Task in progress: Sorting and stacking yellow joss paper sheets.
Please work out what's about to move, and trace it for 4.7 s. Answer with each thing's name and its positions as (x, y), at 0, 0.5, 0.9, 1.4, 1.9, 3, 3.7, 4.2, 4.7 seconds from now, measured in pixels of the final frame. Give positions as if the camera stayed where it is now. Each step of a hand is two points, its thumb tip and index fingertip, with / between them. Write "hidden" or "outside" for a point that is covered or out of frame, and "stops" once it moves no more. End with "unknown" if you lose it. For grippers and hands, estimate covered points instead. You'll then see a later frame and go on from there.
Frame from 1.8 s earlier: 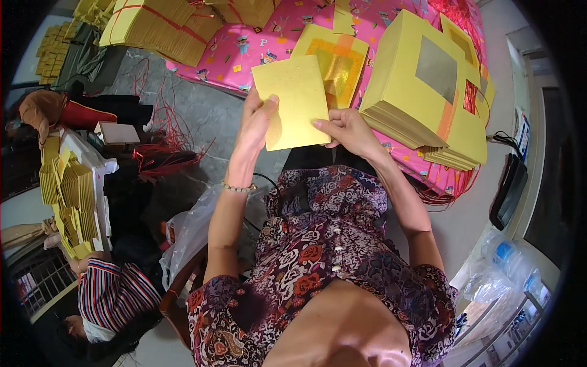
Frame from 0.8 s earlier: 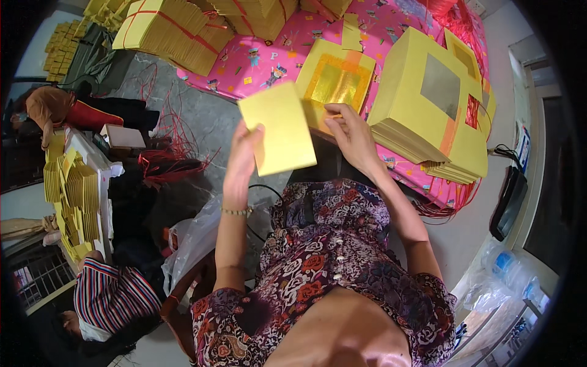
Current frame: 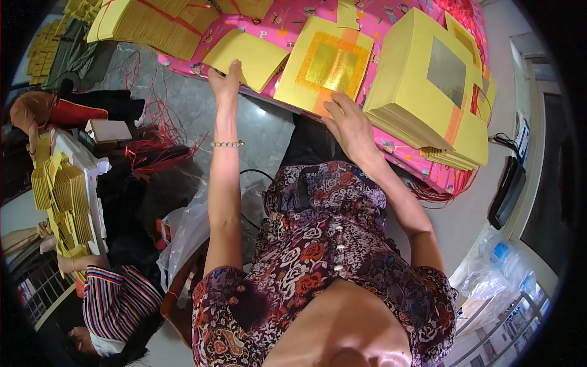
yellow joss paper sheets with gold foil: (327, 66) (327, 66) (333, 72) (334, 72) (334, 69) (340, 97) (363, 105) (339, 109) (335, 109)
left hand: (235, 59)/(228, 56) (280, 88)/(272, 71) (303, 106)/(305, 95) (303, 106)/(305, 95) (304, 106)/(304, 95) (300, 107)/(311, 97) (315, 103)/(294, 80) (311, 97)/(309, 72) (311, 94)/(311, 76)
right hand: (328, 121)/(329, 105) (331, 112)/(334, 109) (332, 108)/(334, 108) (332, 106)/(334, 107) (330, 105)/(333, 106) (342, 104)/(354, 63) (344, 110)/(340, 87) (335, 95)/(334, 84) (332, 93)/(330, 84)

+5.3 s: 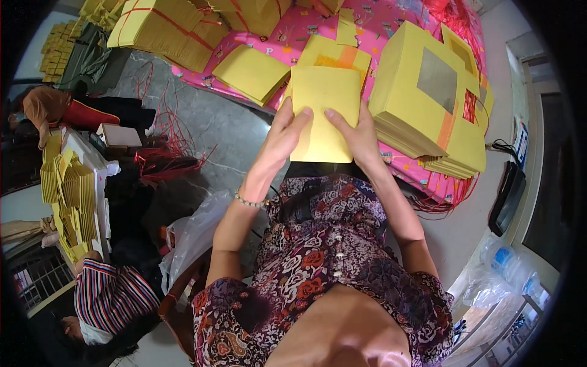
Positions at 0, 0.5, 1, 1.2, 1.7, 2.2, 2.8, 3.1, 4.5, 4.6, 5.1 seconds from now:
yellow joss paper sheets with gold foil: (325, 114) (327, 117) (320, 124) (317, 135) (310, 154) (287, 125) (280, 109) (292, 132) (253, 72) stops
left hand: (309, 108)/(311, 93) (312, 119)/(305, 90) (304, 121)/(298, 97) (299, 130)/(294, 103) (291, 138)/(289, 112) (270, 118)/(267, 98) (264, 106)/(260, 87) (272, 122)/(270, 102) (243, 75)/(237, 70) (243, 75)/(235, 71) (245, 79)/(221, 70)
right hand: (327, 111)/(337, 95) (327, 122)/(336, 97) (335, 109)/(330, 99) (335, 108)/(328, 102) (333, 104)/(330, 110) (309, 115)/(308, 124) (308, 129)/(308, 137) (315, 108)/(314, 120) (329, 136)/(331, 114) (328, 134)/(331, 113) (330, 128)/(332, 118)

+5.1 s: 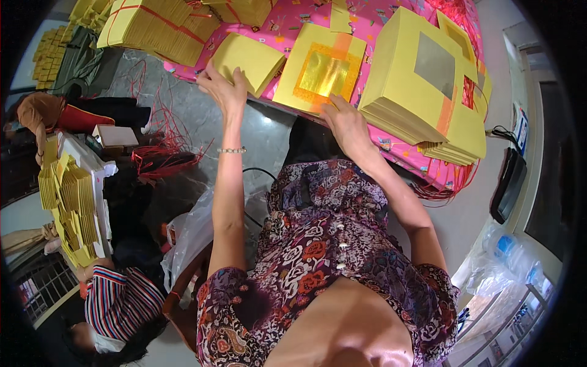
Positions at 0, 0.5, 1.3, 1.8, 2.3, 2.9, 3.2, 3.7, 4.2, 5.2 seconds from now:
yellow joss paper sheets with gold foil: (322, 72) (324, 74) (324, 73) (330, 63) (335, 81) (358, 99) (351, 96) (328, 107) (312, 109) (312, 109)
left hand: (238, 71)/(213, 64) (301, 111)/(303, 103) (300, 111)/(303, 102) (297, 96)/(309, 85) (286, 104)/(291, 94) (307, 108)/(314, 94) (297, 102)/(277, 74) (302, 101)/(301, 80) (298, 94)/(301, 79) (305, 104)/(301, 84)
right hand: (327, 116)/(329, 106) (325, 112)/(329, 110) (324, 110)/(329, 110) (321, 108)/(323, 90) (324, 95)/(352, 58) (334, 107)/(323, 87) (332, 104)/(328, 88) (325, 104)/(326, 88) (324, 87)/(318, 82) (327, 106)/(330, 87)

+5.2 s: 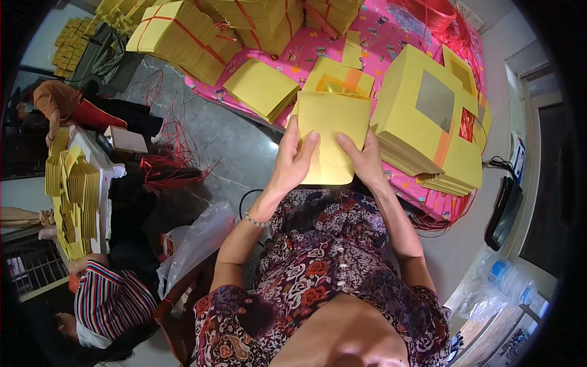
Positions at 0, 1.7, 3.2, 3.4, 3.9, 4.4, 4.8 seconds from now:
yellow joss paper sheets with gold foil: (331, 138) (316, 141) (297, 135) (305, 154) (302, 154) (255, 79) (260, 86)
left hand: (318, 133)/(316, 114) (305, 126)/(309, 113) (282, 126)/(279, 109) (291, 138)/(289, 122) (284, 139)/(284, 126) (237, 82)/(236, 75) (245, 85)/(244, 82)
right hand: (337, 137)/(340, 119) (338, 107)/(327, 109) (321, 160)/(319, 163) (328, 136)/(321, 138) (325, 138)/(324, 147) (333, 149)/(337, 131) (333, 154)/(337, 134)

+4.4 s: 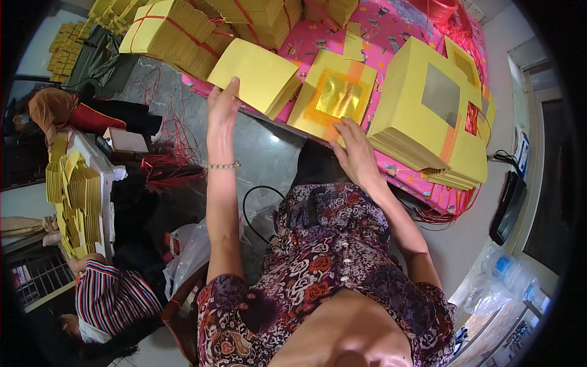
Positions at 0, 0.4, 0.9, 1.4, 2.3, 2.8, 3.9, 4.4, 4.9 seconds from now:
yellow joss paper sheets with gold foil: (335, 95) (335, 95) (335, 95) (337, 100) (344, 93) (354, 109) (309, 30) (301, 8) outside
left hand: (235, 78)/(234, 71) (244, 81)/(242, 77) (247, 85)/(235, 81) (311, 135)/(311, 123) (313, 121)/(320, 112) (298, 124)/(301, 112) (290, 109)/(288, 97) (298, 101)/(295, 88) (314, 72)/(287, 53)
right hand: (336, 144)/(339, 126) (336, 149)/(339, 128) (335, 143)/(338, 132) (336, 136)/(340, 134) (333, 131)/(336, 115) (332, 116)/(363, 83) (315, 114)/(321, 91) (331, 99)/(328, 88) (353, 88)/(346, 77)

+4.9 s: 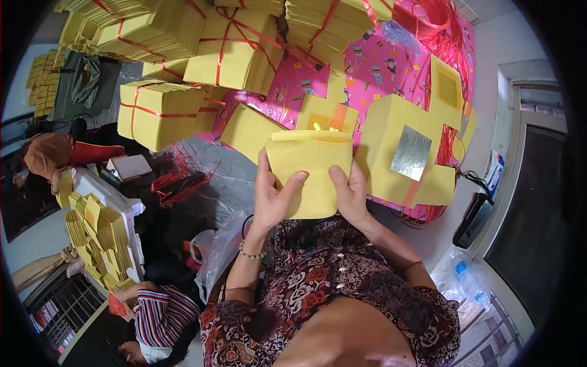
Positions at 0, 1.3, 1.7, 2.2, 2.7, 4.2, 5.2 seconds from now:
yellow joss paper sheets with gold foil: (310, 175) (323, 150) (305, 153) (290, 169) (287, 166) (271, 170) (263, 128)
left hand: (302, 167)/(278, 141) (316, 136)/(308, 116) (292, 142)/(290, 124) (275, 162)/(270, 130) (273, 155)/(272, 130) (257, 165)/(249, 152) (252, 130)/(244, 125)
right hand: (333, 168)/(327, 150) (341, 124)/(328, 117) (319, 132)/(311, 128) (311, 163)/(303, 155) (308, 157)/(303, 160) (300, 178)/(304, 186) (286, 128)/(295, 123)

